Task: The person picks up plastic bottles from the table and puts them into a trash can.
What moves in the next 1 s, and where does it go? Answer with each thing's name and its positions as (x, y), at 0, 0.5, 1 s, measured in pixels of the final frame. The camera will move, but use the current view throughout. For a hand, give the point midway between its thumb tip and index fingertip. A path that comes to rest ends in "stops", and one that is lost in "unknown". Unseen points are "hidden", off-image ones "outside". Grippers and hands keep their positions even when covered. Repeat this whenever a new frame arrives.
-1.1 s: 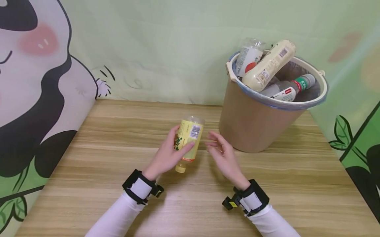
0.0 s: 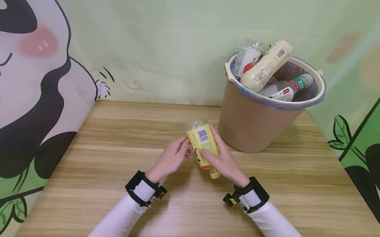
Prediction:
plastic bottle with yellow label: (204, 146) (205, 145) (211, 133)
right hand: (202, 135) (202, 133) (208, 123)

